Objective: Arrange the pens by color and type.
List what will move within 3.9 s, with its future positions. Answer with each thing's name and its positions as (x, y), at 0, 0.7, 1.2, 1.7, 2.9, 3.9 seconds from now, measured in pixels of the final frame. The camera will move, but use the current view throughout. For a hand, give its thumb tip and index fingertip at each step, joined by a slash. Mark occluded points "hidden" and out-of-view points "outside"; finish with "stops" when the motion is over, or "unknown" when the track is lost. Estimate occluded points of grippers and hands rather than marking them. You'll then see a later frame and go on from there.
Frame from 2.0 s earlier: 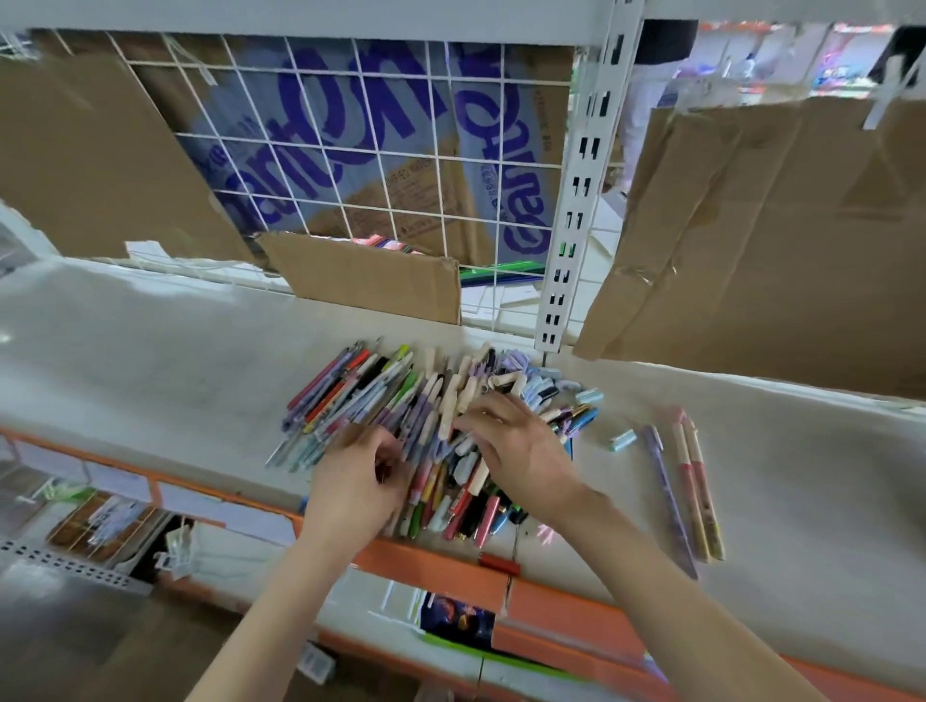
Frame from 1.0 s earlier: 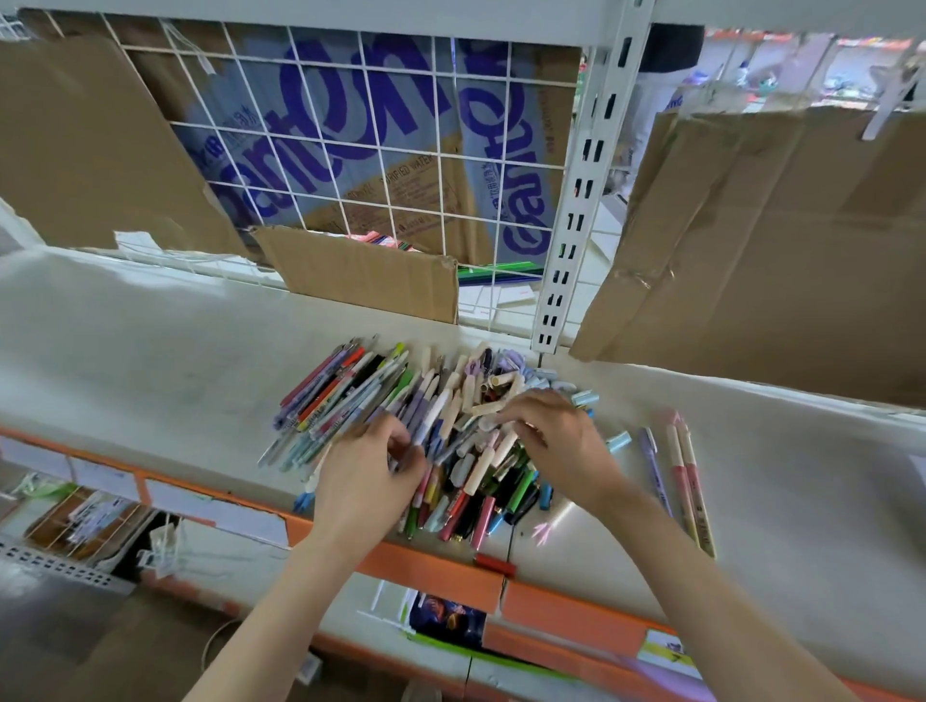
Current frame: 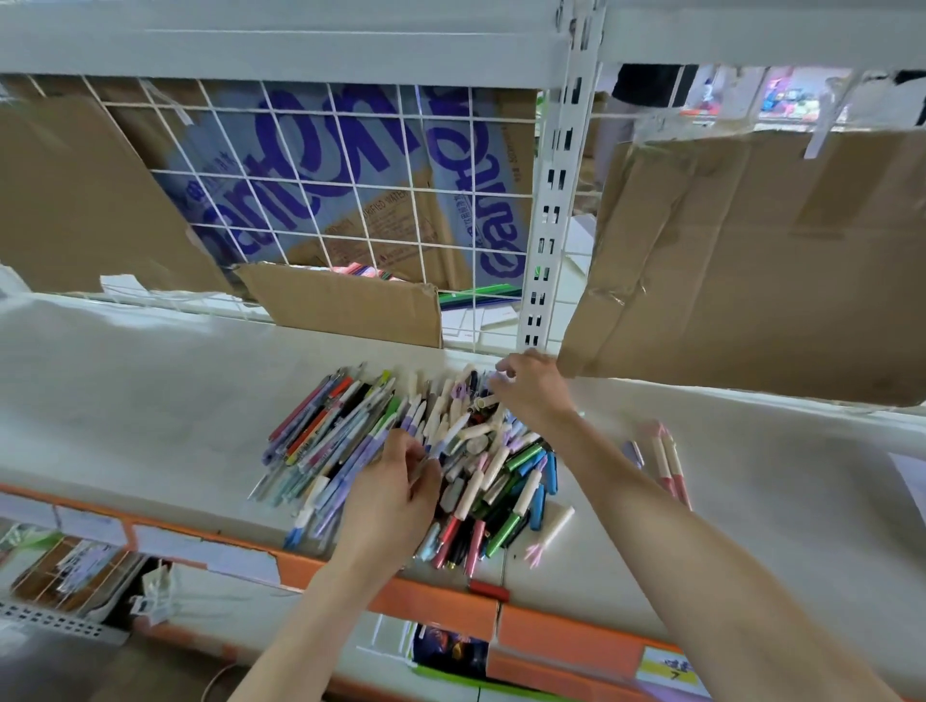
cream and light blue pen: (450, 434) (439, 442) (457, 445) (460, 452) (445, 450) (484, 469)
left hand: (433, 456)/(424, 462) (426, 460)/(419, 468) (442, 466)/(436, 470) (451, 475)/(446, 471) (432, 475)/(440, 479) (476, 485)/(482, 487)
right hand: (496, 376)/(497, 369) (489, 369)/(484, 371) (510, 412)/(490, 402) (509, 419)/(487, 405) (535, 457)/(555, 474) (526, 430)/(522, 436)

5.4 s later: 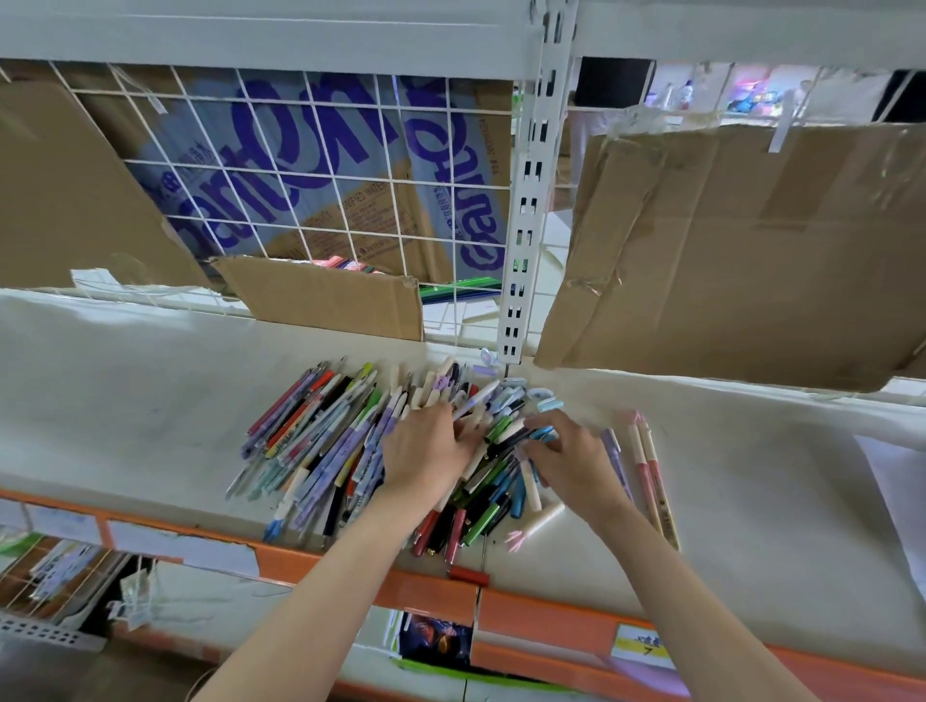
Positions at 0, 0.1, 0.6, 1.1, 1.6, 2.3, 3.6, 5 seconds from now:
cream and light blue pen: (472, 402) (473, 399) (493, 414) (492, 430) (516, 416) (627, 429) (654, 474) (654, 474)
left hand: (486, 412)/(455, 428) (478, 410)/(456, 428) (479, 436)/(493, 453) (478, 442)/(491, 477) (509, 428)/(518, 469) (481, 476)/(490, 471) (503, 478)/(484, 468) (510, 465)/(500, 475)
right hand: (527, 442)/(519, 428) (527, 435)/(521, 439) (532, 397)/(529, 410) (516, 401)/(511, 409) (518, 406)/(517, 413) (642, 458)/(632, 413) (523, 481)/(539, 491) (539, 429)/(539, 407)

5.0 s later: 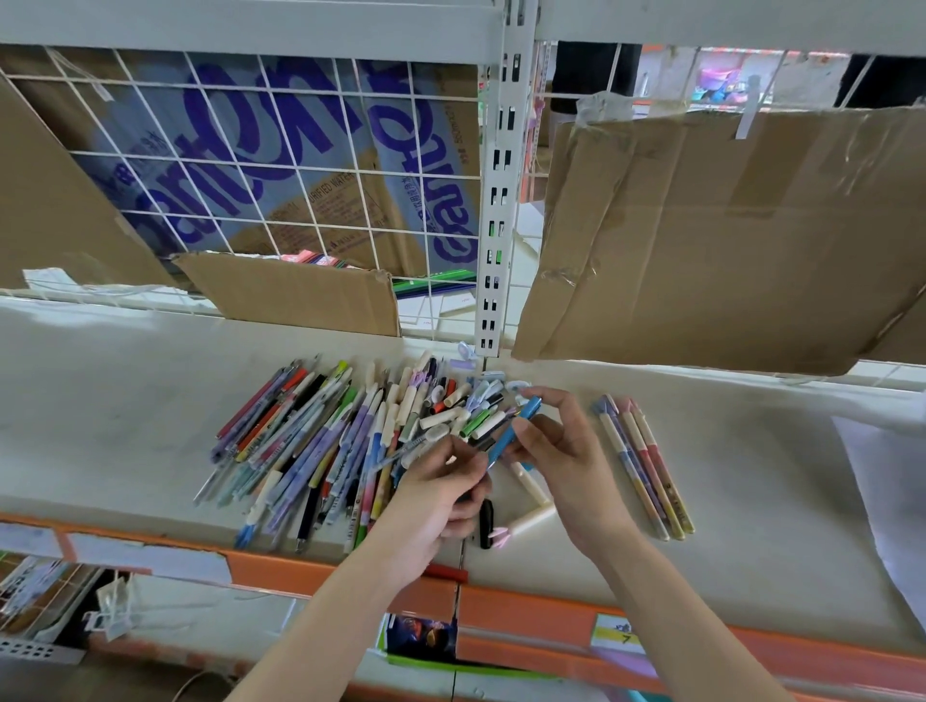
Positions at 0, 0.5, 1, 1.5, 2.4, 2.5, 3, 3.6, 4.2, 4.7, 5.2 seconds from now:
blue pen: (499, 444) hidden hidden hidden (612, 477) stops
blue pen: hidden hidden hidden (478, 435) (481, 432) (485, 431) (585, 422) (604, 441) (631, 469) stops
green pen: hidden hidden hidden (452, 528) (452, 528) (452, 528) (452, 528) (456, 523) hidden hidden (498, 425)
left hand: (487, 460)/(476, 471) (472, 508)/(465, 485) (478, 473)/(462, 467) (465, 452)/(466, 465) (470, 445)/(465, 457) (475, 442)/(471, 454) (468, 464)/(467, 462) (472, 487)/(460, 489) (468, 461)/(455, 458) (484, 464)/(483, 437) (488, 449)/(484, 443)
right hand: (515, 423)/(514, 401) (585, 450)/(585, 439) (504, 447)/(522, 446) (515, 403)/(513, 390) (506, 409)/(496, 401) (507, 410)/(499, 397) (581, 423)/(581, 417) (570, 447)/(574, 448) (461, 462)/(470, 478) (536, 425)/(536, 434) (532, 395)/(526, 404)

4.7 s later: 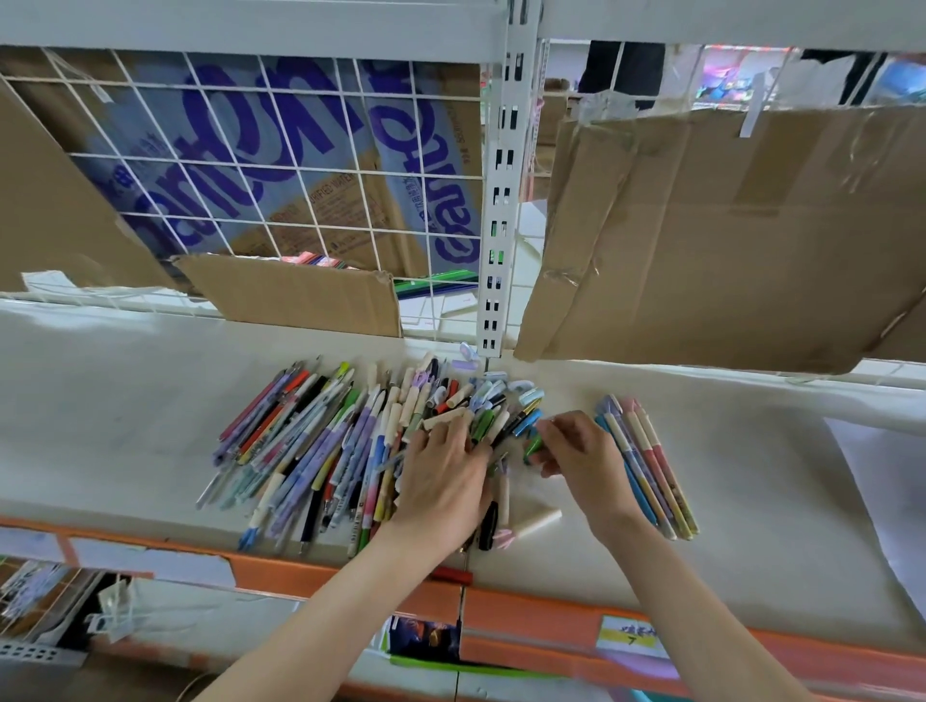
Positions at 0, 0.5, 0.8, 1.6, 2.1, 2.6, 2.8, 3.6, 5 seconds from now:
green pen: hidden (503, 427) (509, 423) (534, 435) (574, 448) (621, 464) stops
green pen: hidden hidden hidden hidden hidden hidden hidden (454, 449) (475, 438)
left hand: (487, 466)/(486, 438) (491, 451)/(487, 445) (490, 443)/(489, 436) (504, 424)/(485, 447) (465, 458)/(458, 454) (470, 452)/(467, 438) (486, 457)/(464, 439) (433, 443)/(428, 446) (460, 438)/(474, 453)
right hand: (539, 426)/(539, 435) (536, 396)/(529, 405) (546, 382)/(542, 395) (531, 393)/(538, 380) (594, 448)/(594, 440) (505, 434)/(485, 413) (498, 445)/(484, 426) (478, 454)/(482, 445) (486, 422)/(480, 429)

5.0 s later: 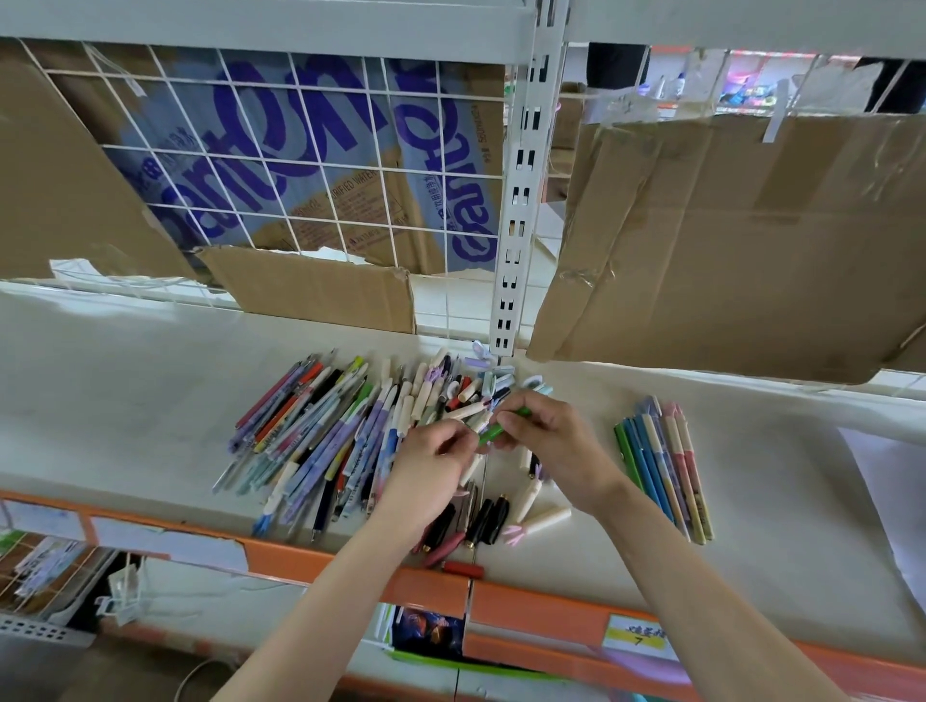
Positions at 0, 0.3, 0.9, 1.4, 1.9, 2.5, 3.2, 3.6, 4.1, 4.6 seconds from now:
green pen: (489, 433) (508, 404) (622, 523) hidden hidden (623, 473) stops
black pen with gold tip: (534, 463) (534, 463) (534, 463) (547, 445) (524, 431) (447, 456) (443, 467) (439, 469) (487, 447) (612, 482)
black pen cap: hidden (496, 520) (496, 520) (496, 520) (496, 520) (491, 524) (517, 419) (523, 415) (517, 415) (598, 435)
left hand: (472, 433)/(486, 448) (493, 417)/(496, 433) (472, 456)/(464, 449) (488, 459)/(483, 455) (496, 435)/(495, 428) (443, 447)/(445, 441) (446, 455)/(457, 446) (446, 449)/(456, 441) (478, 443)/(487, 459) (459, 466)/(454, 470)
right hand: (499, 419)/(493, 425) (508, 385)/(508, 376) (596, 430)/(603, 438) (550, 410)/(555, 409) (528, 383)/(546, 408) (499, 503)/(493, 498) (540, 413)/(531, 409) (544, 404)/(533, 398) (515, 412)/(503, 397) (591, 435)/(599, 422)

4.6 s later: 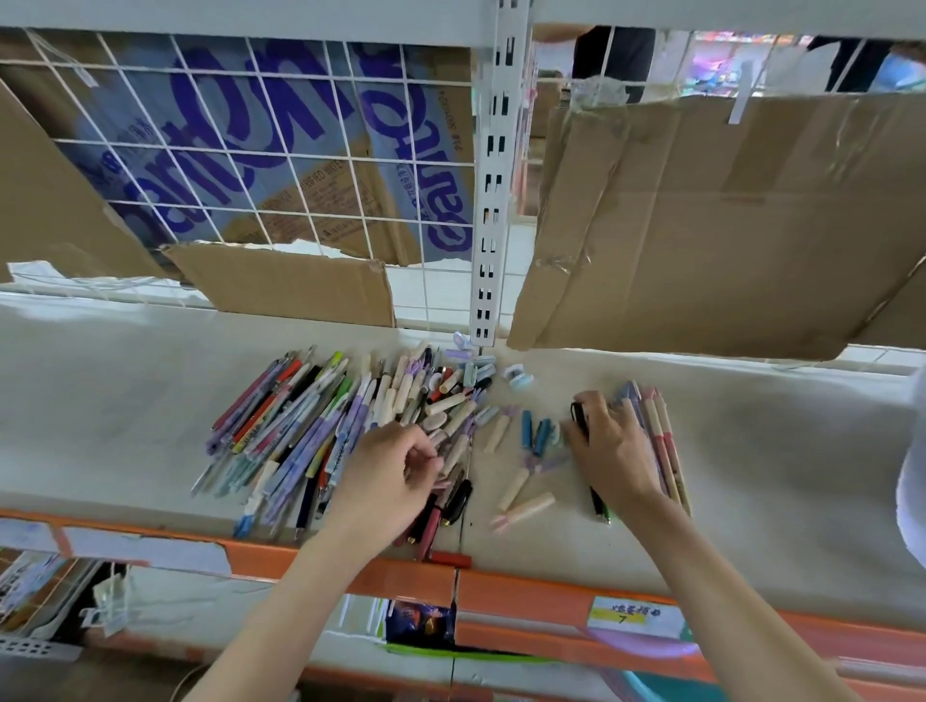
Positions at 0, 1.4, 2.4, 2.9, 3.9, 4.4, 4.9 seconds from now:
black pen with gold tip: (589, 463) (583, 444) (583, 444) (583, 444) (583, 444) (583, 444) hidden
cream and purple pen: hidden hidden hidden (442, 423) (471, 420) (566, 427) hidden
cream cap with purple ears: hidden hidden (508, 443) (521, 383) (500, 379) (564, 360) hidden
left hand: (441, 457)/(436, 460) (405, 465)/(412, 460) (483, 427)/(451, 424) (428, 430)/(438, 427) (457, 427)/(470, 449) (487, 430)/(487, 428) (402, 425)/(411, 421)
right hand: (572, 421)/(580, 407) (475, 448)/(449, 439) (509, 414)/(523, 420) (517, 384)/(516, 389) (486, 387)/(473, 399) (554, 367)/(566, 361) (583, 423)/(584, 413)

